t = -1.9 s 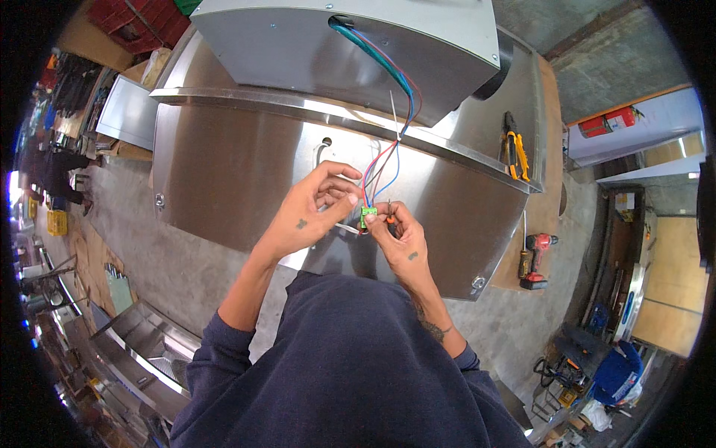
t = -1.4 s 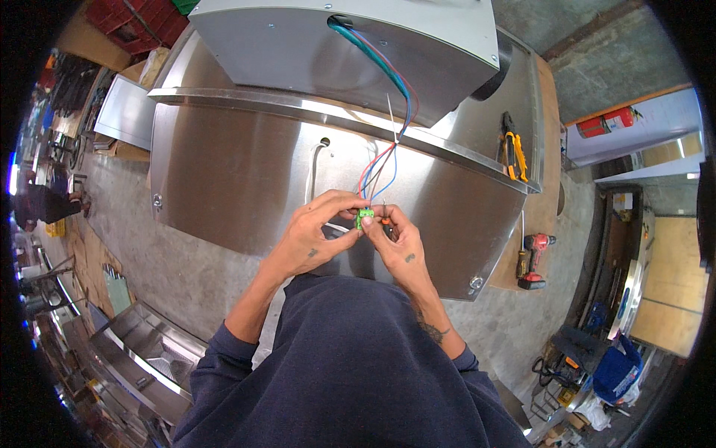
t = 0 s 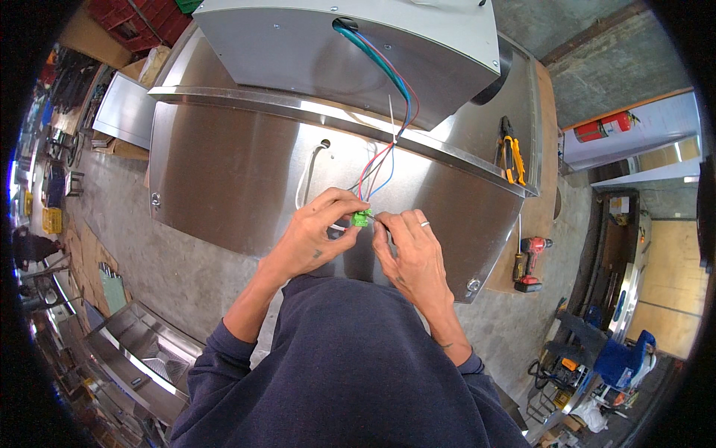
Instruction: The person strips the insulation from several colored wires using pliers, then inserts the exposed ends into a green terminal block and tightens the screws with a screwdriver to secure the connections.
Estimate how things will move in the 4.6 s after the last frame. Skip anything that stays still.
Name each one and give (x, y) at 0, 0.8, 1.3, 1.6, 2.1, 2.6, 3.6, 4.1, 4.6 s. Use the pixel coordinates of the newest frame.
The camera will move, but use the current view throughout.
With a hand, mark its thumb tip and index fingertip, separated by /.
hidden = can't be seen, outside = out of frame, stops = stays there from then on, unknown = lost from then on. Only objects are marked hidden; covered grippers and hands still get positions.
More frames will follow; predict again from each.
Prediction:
bundle of colored wires: (390, 148) (388, 151) (387, 150) (386, 148) (386, 148) (382, 150) (373, 143) (382, 149) (381, 146)
left hand: (355, 232)/(367, 207) (356, 235)/(367, 213) (356, 234)/(368, 211) (354, 232)/(365, 210) (354, 233)/(366, 209) (349, 231)/(359, 209) (339, 226)/(351, 205) (352, 234)/(363, 211) (351, 230)/(363, 209)

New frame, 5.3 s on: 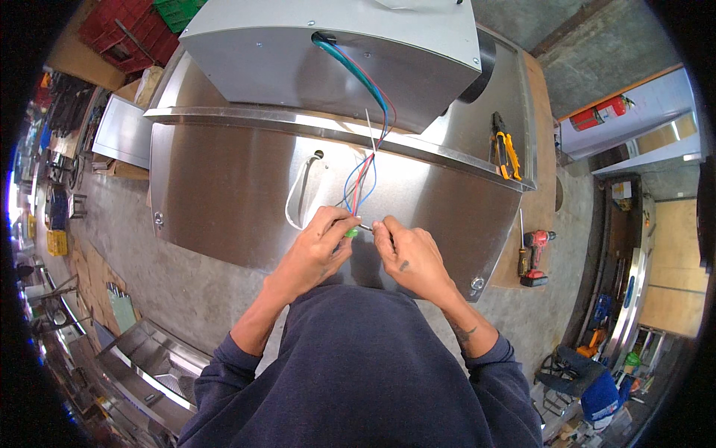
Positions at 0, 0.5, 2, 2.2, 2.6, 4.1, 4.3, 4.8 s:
left hand: (348, 243)/(359, 220) (349, 238)/(358, 216) (333, 208)/(334, 201) (335, 211)/(335, 202) (340, 215)/(340, 205) (349, 209)/(345, 202) (352, 208)/(349, 202) (353, 210)/(351, 202)
right hand: (375, 226)/(389, 241) (380, 222)/(382, 249) (357, 237)/(358, 232) (355, 237)/(357, 231) (354, 238)/(357, 229) (356, 229)/(362, 225) stops

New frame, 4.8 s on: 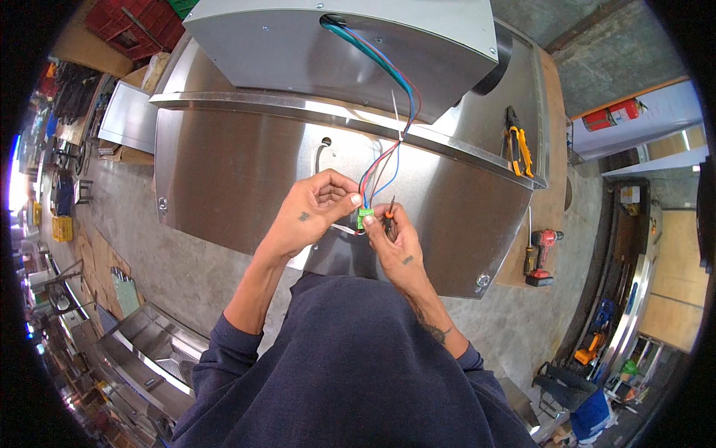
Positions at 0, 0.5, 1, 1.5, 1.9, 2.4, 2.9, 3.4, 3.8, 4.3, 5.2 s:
left hand: (361, 200)/(359, 192) (361, 200)/(359, 191) (361, 198)/(358, 191) (365, 202)/(361, 194) (362, 205)/(360, 196) (356, 203)/(356, 194) (355, 197)/(358, 183) (367, 234)/(372, 201) (369, 231)/(372, 206) (370, 232)/(374, 205) (372, 230)/(378, 207)
right hand: (363, 219)/(368, 216) (364, 222)/(368, 219) (367, 221)/(372, 218) (370, 219)/(373, 217) (368, 221)/(372, 217) (364, 220)/(369, 217) (368, 215)/(370, 215) (382, 214)/(383, 208) (394, 231)/(396, 215) stops

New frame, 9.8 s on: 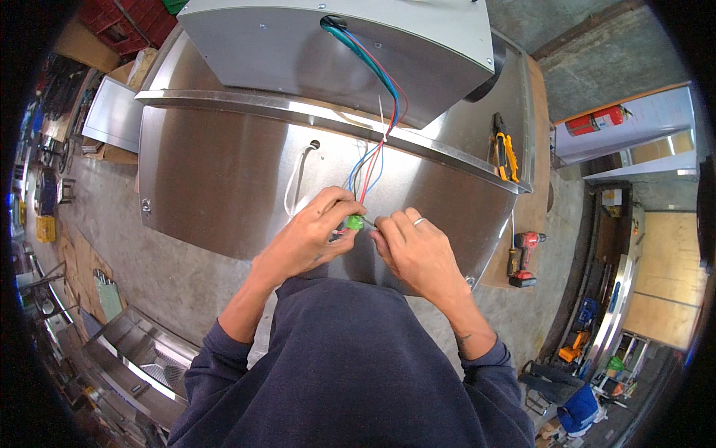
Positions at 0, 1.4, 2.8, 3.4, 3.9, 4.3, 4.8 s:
green terminal block: (355, 222) (365, 231) (371, 222) stops
small orange and black screwdriver: (374, 227) (387, 229) (387, 235) (386, 231) (391, 236) (393, 235) (386, 230)
bundle of colored wires: (380, 146) (390, 157) (394, 147) stops
left hand: (353, 235)/(361, 212) (343, 202)/(339, 189) (370, 239)/(366, 209) (369, 238)/(371, 211) (371, 240)/(374, 214) stops
right hand: (374, 233)/(388, 231) (363, 228)/(365, 220) (382, 242)/(387, 231) (385, 240)/(389, 233) (385, 240)/(390, 238) stops

